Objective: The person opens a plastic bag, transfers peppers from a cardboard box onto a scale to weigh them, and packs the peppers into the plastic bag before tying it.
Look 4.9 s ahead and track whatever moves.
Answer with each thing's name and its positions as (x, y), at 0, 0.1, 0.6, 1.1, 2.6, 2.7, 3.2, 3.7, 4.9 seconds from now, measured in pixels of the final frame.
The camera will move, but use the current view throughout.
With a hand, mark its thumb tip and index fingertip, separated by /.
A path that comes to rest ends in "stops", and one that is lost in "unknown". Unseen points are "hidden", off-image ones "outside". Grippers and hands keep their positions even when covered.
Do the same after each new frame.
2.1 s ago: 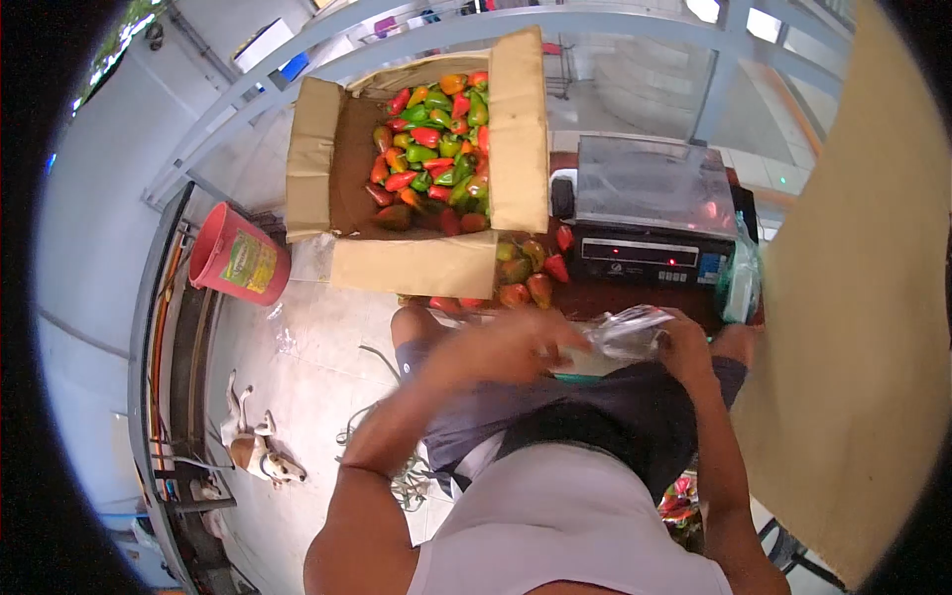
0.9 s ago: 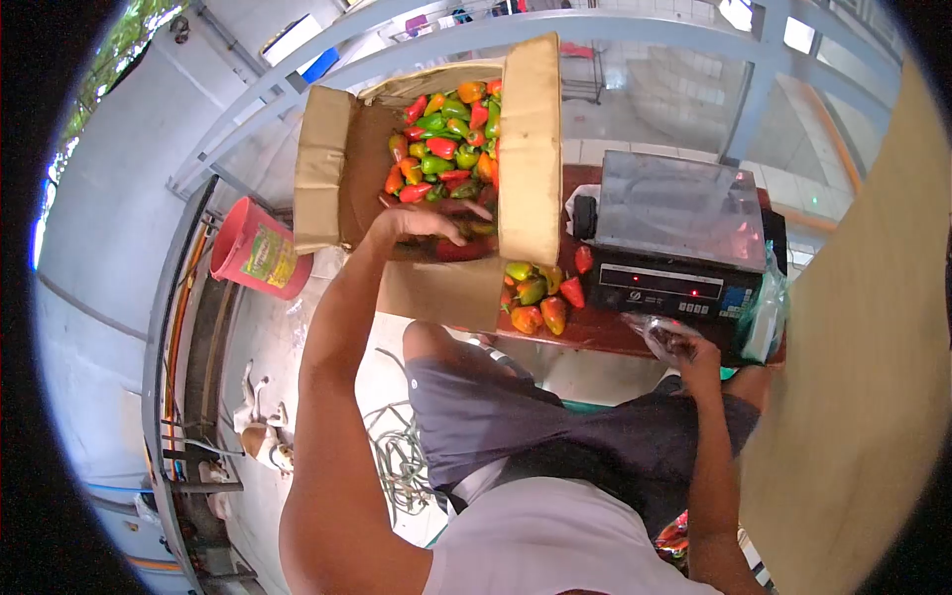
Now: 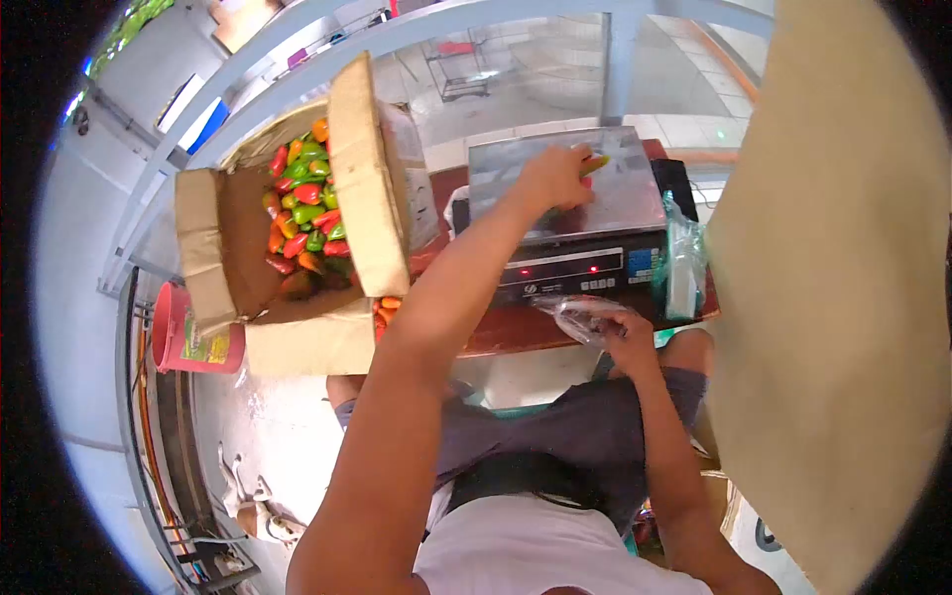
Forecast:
clear plastic bag: (583, 317) (584, 319) (570, 314) (568, 317) (567, 320) (564, 322) (559, 327) (562, 323) (562, 332)
plump yellow-green pepper: hidden hidden hidden hidden (540, 214) (523, 201) (516, 204) (516, 199) hidden
left hand: (592, 194)/(584, 161) (601, 195)/(584, 160) (605, 165)/(594, 156) (367, 90)/(381, 87) (540, 231)/(530, 196) (534, 215)/(517, 189) (523, 197)/(505, 181) (527, 205)/(510, 186) (333, 243)/(337, 220)
right hand: (603, 330)/(599, 316) (607, 331)/(603, 318) (592, 322)/(586, 310) (590, 329)/(584, 314) (592, 331)/(586, 315) (593, 334)/(588, 317) (583, 333)/(585, 311) (584, 331)/(585, 301) (584, 336)/(584, 312)

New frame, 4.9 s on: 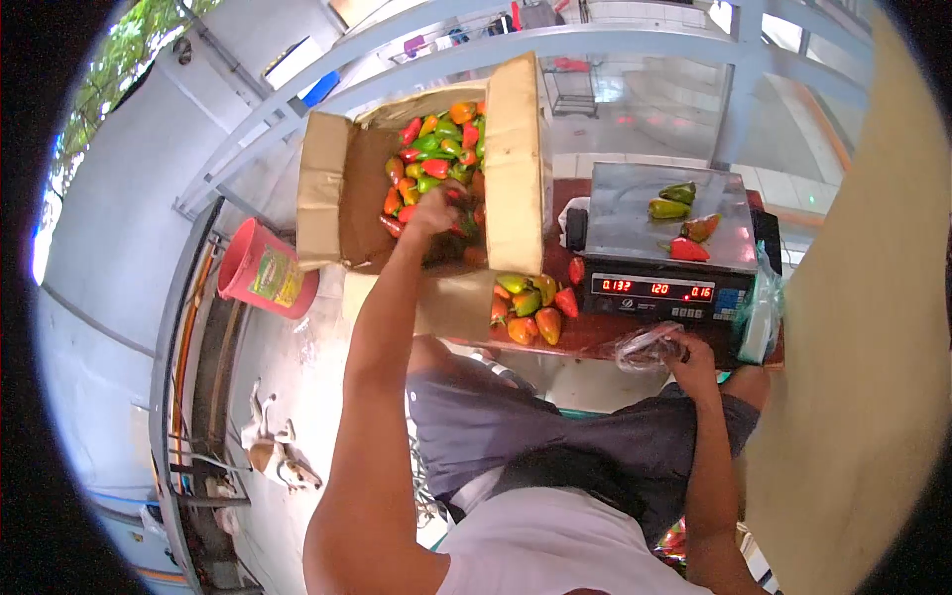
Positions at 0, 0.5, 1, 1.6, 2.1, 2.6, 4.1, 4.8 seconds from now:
clear plastic bag: (647, 348) (645, 344) (649, 340) (647, 339) (666, 341) (652, 340) (654, 340) (656, 329)
green pepper: (454, 196) (659, 231) (643, 237) (645, 231) (663, 343) (642, 237) (647, 345) (651, 342)
left hand: (454, 217)/(462, 197) (649, 241)/(663, 218) (640, 221)/(644, 208) (634, 234)/(643, 214) (639, 343)/(656, 325) (643, 241)/(636, 221) (693, 258)/(704, 243) (644, 318)/(638, 313)
right hand: (665, 356)/(670, 334) (665, 353)/(667, 329) (670, 349)/(669, 327) (667, 352)/(668, 330) (670, 357)/(676, 332) (666, 355)/(675, 326) (668, 354)/(677, 324) (669, 354)/(680, 317)

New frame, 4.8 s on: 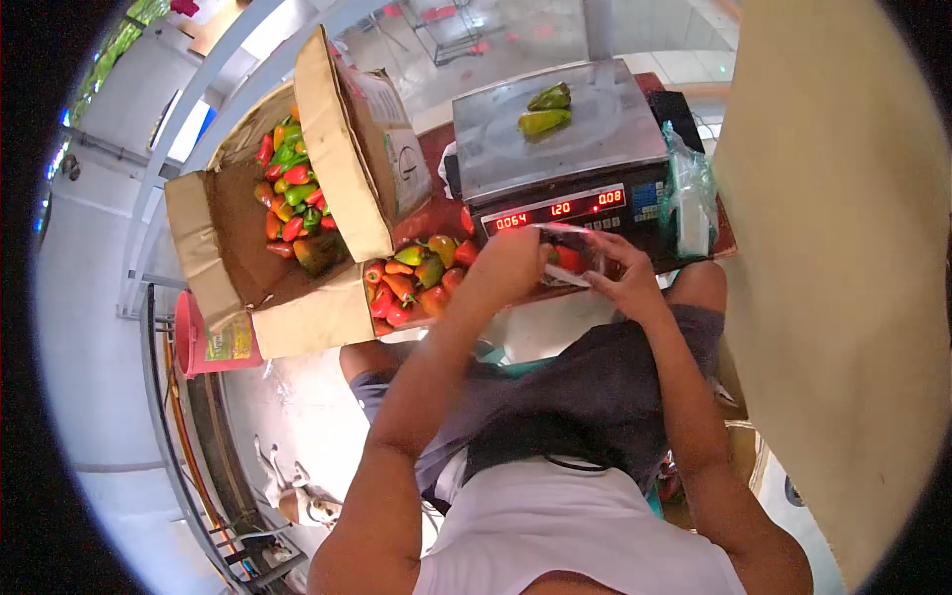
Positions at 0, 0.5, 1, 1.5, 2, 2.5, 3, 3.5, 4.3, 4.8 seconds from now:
clear plastic bag: (567, 257) (557, 260) (584, 261) (544, 274) (511, 309) (471, 528) (537, 510) outside (425, 479) (473, 514)
handful of four red and green peppers: (546, 113) (566, 115) (582, 261) (547, 277) (528, 391) (493, 553) (545, 508) outside (436, 473) (476, 502)
left hand: (547, 250)/(542, 245) (554, 124)/(575, 99) (572, 285)/(597, 259) (508, 284)/(510, 276) (522, 297)/(525, 267) (445, 460)/(440, 458) (469, 494)/(441, 478) (504, 494)/(519, 478) (356, 427)/(349, 412) (466, 435)/(466, 408)
right hand: (591, 279)/(590, 235) (587, 289)/(583, 243) (592, 283)/(594, 231) (581, 282)/(562, 256) (499, 317)/(495, 296) (472, 547)/(478, 539) (516, 508)/(517, 490) outside (501, 459)/(509, 450) (467, 545)/(490, 515)

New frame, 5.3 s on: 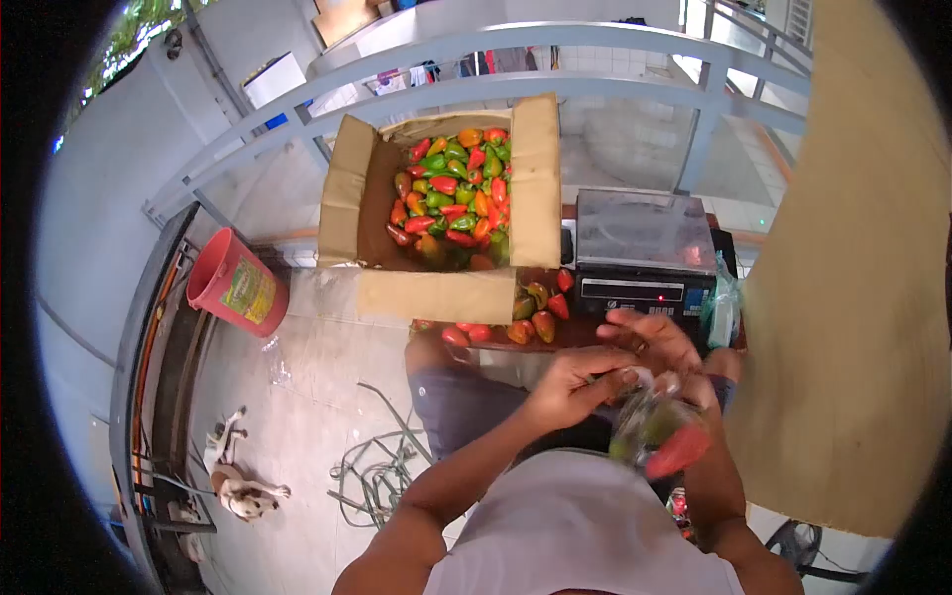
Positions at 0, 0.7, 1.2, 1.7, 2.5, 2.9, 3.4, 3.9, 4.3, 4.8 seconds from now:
clear plastic bag: (657, 431) (621, 358) (629, 364) (641, 417) (704, 538) (691, 531) hidden hidden hidden hidden
handful of four red and green peppers: (662, 439) hidden hidden (641, 426) (705, 540) hidden hidden hidden hidden hidden
plump yellow-green pepper: (431, 250) (431, 250) (431, 250) (431, 250) (431, 250) (431, 250) (431, 251) (644, 251) (633, 230) (638, 216)
slender orange-green pepper: hidden hidden hidden hidden hidden hidden hidden (666, 232) (650, 240) (641, 240)
left hand: (627, 385)/(636, 371) (632, 358)/(630, 335) (634, 357)/(634, 342) (641, 384)/(636, 352) (422, 215)/(419, 207) (446, 248)/(425, 220) (445, 235)/(440, 240) (658, 240)/(652, 224) (654, 221)/(642, 220) (640, 221)/(637, 208)
right hand: (668, 383)/(634, 319) (638, 350)/(640, 340) (641, 352)/(640, 351) (659, 398)/(662, 387) (723, 526)/(717, 523) (694, 531)/(701, 524) (713, 391)/(718, 380) (721, 324)/(725, 306) (718, 340)/(718, 332) (717, 335)/(723, 334)

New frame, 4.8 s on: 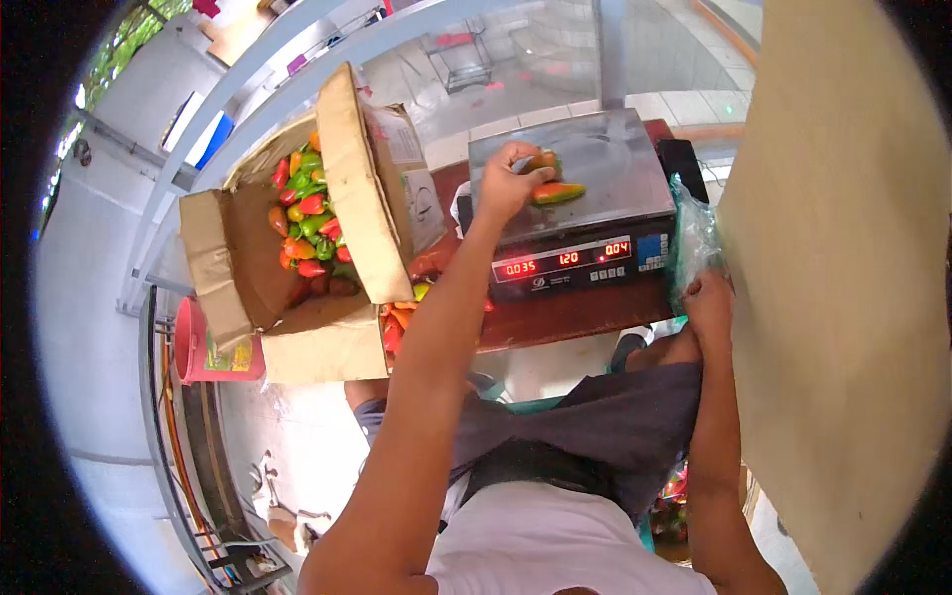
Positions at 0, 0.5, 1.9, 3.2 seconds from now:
pair of red and green peppers: hidden hidden (608, 176) (568, 206)
clear plastic bag: (699, 260) (695, 270) (702, 281) (537, 380)
left hand: (545, 168)/(537, 152) (282, 197)/(279, 183) (613, 183)/(598, 160) (487, 392)/(472, 351)
right hand: (689, 292)/(696, 290) (686, 308)/(690, 304) (697, 310)/(703, 300) (592, 350)/(588, 347)

